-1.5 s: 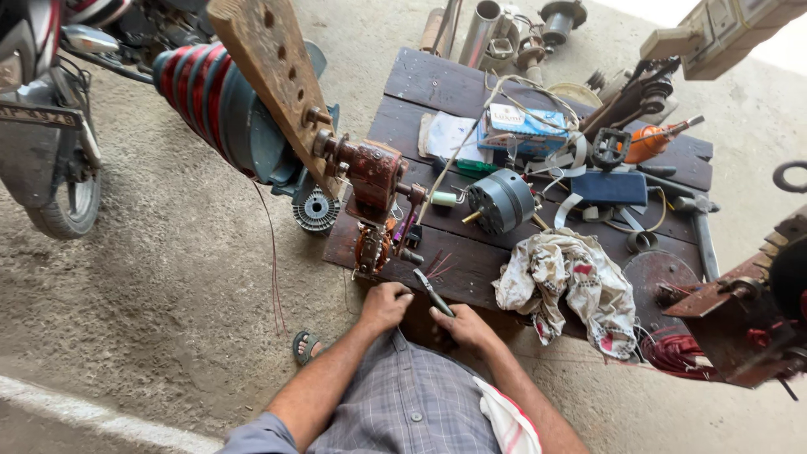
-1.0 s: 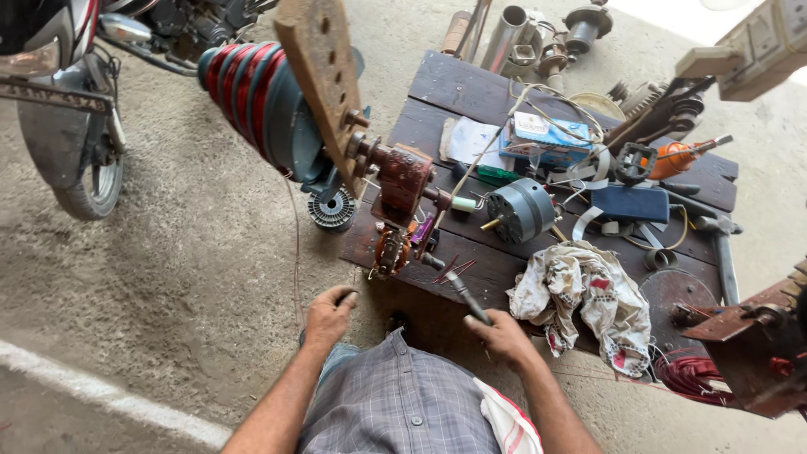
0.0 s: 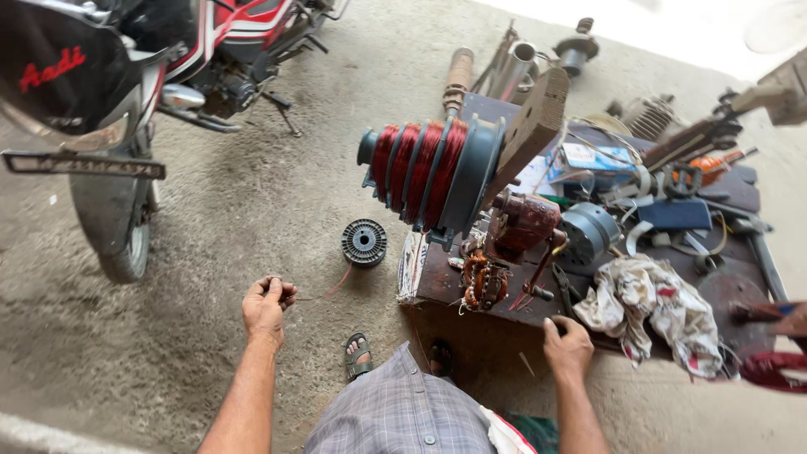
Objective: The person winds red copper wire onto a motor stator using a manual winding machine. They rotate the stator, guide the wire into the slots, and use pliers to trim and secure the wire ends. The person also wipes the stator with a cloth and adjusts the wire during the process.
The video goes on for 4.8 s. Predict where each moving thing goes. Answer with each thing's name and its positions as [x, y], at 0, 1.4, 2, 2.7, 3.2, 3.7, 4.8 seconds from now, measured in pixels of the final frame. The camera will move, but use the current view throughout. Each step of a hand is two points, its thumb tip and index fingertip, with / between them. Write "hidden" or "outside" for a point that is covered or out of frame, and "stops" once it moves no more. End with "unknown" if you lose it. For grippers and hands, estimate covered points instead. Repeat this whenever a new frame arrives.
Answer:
short red wire piece: hidden hidden [542, 321] [435, 298] [389, 272] [405, 262] [410, 229]
left hand: [276, 267]/[282, 268] [353, 306]/[348, 303] [363, 318]/[362, 315] [419, 303]/[429, 297] [377, 266]/[379, 260] [394, 262]/[393, 242] [385, 226]/[409, 211]
right hand: [546, 309]/[555, 307] [533, 297]/[548, 274] [547, 300]/[560, 295] [451, 296]/[465, 292] [396, 290]/[404, 280] [402, 277]/[409, 272] [412, 248]/[414, 231]

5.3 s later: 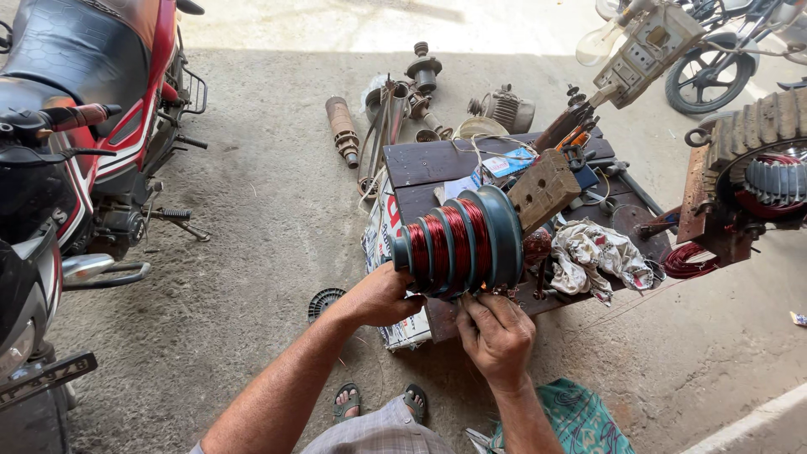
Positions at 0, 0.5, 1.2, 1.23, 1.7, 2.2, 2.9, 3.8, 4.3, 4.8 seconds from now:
stepped coil former with red wire and wooden arm: [460, 245] [460, 247] [459, 245] [459, 245] [458, 244] [459, 243] [456, 247] [448, 249] [441, 251] [435, 252]
left hand: [420, 301]/[437, 284] [437, 300]/[444, 282] [449, 299]/[449, 281] [450, 299]/[450, 282] [448, 299]/[450, 283] [442, 296]/[445, 279] [440, 297]/[443, 284] [427, 303]/[426, 284] [421, 304]/[416, 281] [416, 305]/[411, 281]
right hand: [462, 305]/[465, 293] [470, 304]/[473, 299] [450, 311]/[450, 313] [449, 311]/[449, 313] [462, 310]/[466, 295] [453, 299]/[446, 302] [453, 308]/[458, 302] [531, 298]/[548, 311] [522, 289]/[545, 297] [532, 301]/[528, 310]

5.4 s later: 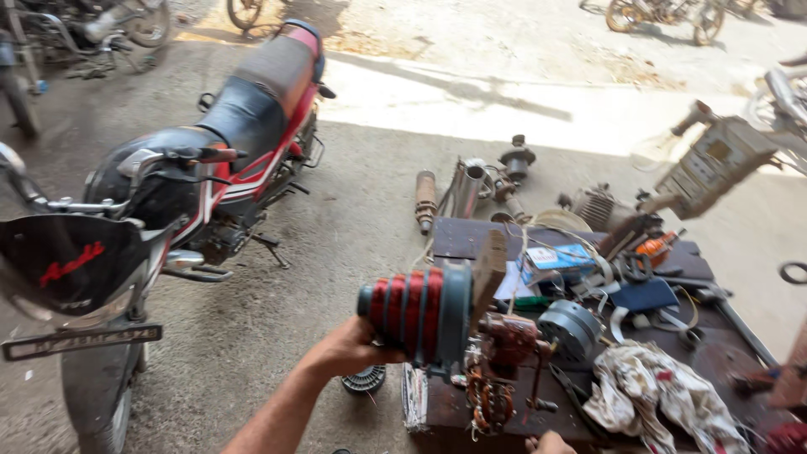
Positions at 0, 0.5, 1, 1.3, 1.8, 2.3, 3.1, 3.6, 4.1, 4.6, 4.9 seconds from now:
stepped coil former with red wire and wooden arm: [420, 313] [421, 312] [417, 316] [397, 317] [394, 314] [391, 314] [388, 313] [382, 313] [390, 316] [413, 316] [425, 316]
short red wire piece: hidden hidden hidden hidden hidden hidden hidden hidden hidden [557, 428] [449, 422]
left hand: [404, 360]/[411, 338] [407, 359]/[412, 335] [402, 363]/[407, 341] [389, 369]/[393, 347] [387, 369]/[391, 348] [385, 369]/[389, 344] [384, 367]/[388, 338] [380, 367]/[384, 338] [388, 367]/[390, 344] [399, 366]/[405, 345] [397, 366]/[407, 350]
right hand: [550, 413]/[548, 422] [544, 412]/[543, 421] [547, 415]/[546, 421] [546, 427]/[552, 432] [549, 432]/[552, 436] [556, 422]/[554, 435] [557, 424]/[566, 435] [542, 416]/[553, 402] [532, 409]/[540, 384] [567, 412]/[572, 413] [462, 437]/[466, 440]

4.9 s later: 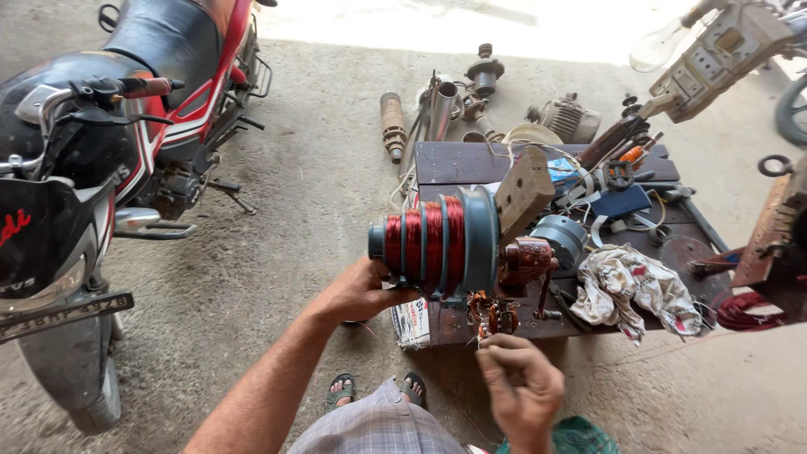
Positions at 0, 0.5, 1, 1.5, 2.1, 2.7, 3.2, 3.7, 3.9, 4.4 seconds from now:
short red wire piece: [473, 340] [413, 319] [421, 302] [427, 299] [424, 298] [421, 290] [420, 292] hidden hidden hidden
left hand: [415, 297]/[422, 281] [404, 293]/[415, 279] [412, 294]/[423, 276] [414, 290]/[423, 278] [404, 288]/[417, 274] [404, 288]/[417, 270] [403, 287]/[419, 274] [400, 282]/[416, 270] [403, 287]/[416, 274] [413, 291]/[420, 271]
right hand: [488, 353]/[492, 354] [413, 334]/[419, 337] [422, 320]/[423, 311] [433, 313]/[435, 311] [430, 309]/[432, 308] [427, 297]/[429, 299] [426, 297]/[432, 298] [430, 303]/[434, 307] [427, 302]/[432, 306] [419, 304]/[422, 303]

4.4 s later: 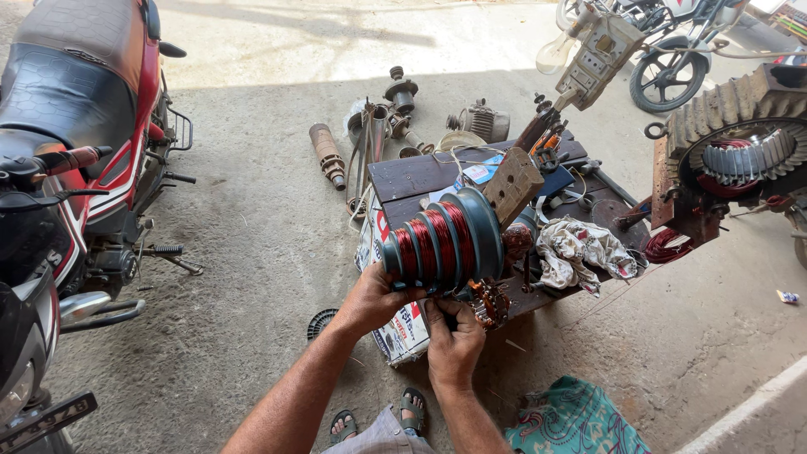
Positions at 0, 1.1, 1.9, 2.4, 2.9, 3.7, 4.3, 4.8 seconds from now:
stepped coil former with red wire and wooden arm: [445, 243] [445, 244] [445, 245] [444, 241] [439, 245] [410, 254] [398, 256] [414, 250]
left hand: [423, 293]/[424, 274] [423, 292]/[427, 274] [422, 291]/[425, 272] [419, 288]/[423, 273] [414, 291]/[418, 277] [393, 297]/[396, 280] [388, 297]/[392, 282] [405, 285]/[401, 272]
right hand: [431, 304]/[433, 303] [432, 307]/[437, 298] [433, 309]/[441, 306] [428, 298]/[431, 291] [422, 300]/[426, 297] [530, 307]/[529, 309] [498, 285]/[518, 276] [508, 287]/[512, 284]

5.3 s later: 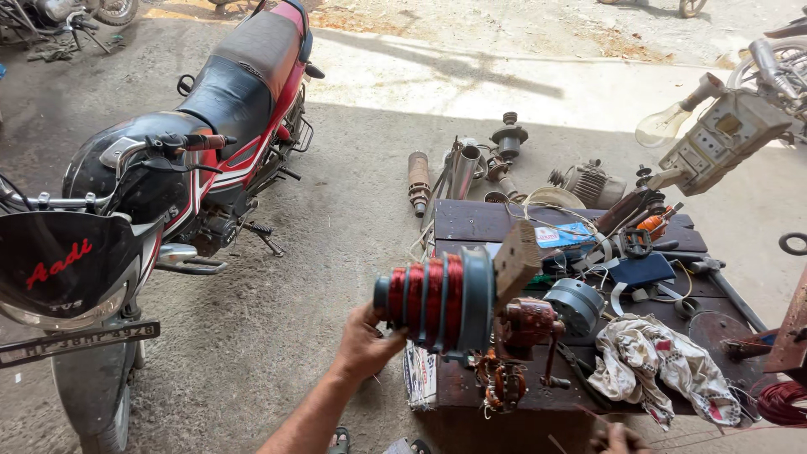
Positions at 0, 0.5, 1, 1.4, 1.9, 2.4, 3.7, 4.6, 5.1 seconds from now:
stepped coil former with red wire and wooden arm: [439, 299] [454, 301] [455, 305] [449, 301] [461, 302] stops
short red wire piece: [589, 415] [416, 376] [411, 347] [406, 341] [410, 341] [412, 344] [416, 345] [415, 339] [407, 342]
left hand: [411, 328]/[412, 316] [406, 346]/[412, 331] [399, 341]/[411, 327] [390, 339]/[393, 330] [397, 322]/[411, 328] [408, 338]/[421, 334] stops
right hand: [620, 403]/[611, 412] [436, 409]/[441, 415] [420, 360]/[425, 364] [413, 356]/[420, 358] [415, 353]/[421, 352] [411, 354]/[418, 355] [415, 357]/[420, 349] [418, 342]/[410, 346] [401, 355]/[412, 348]

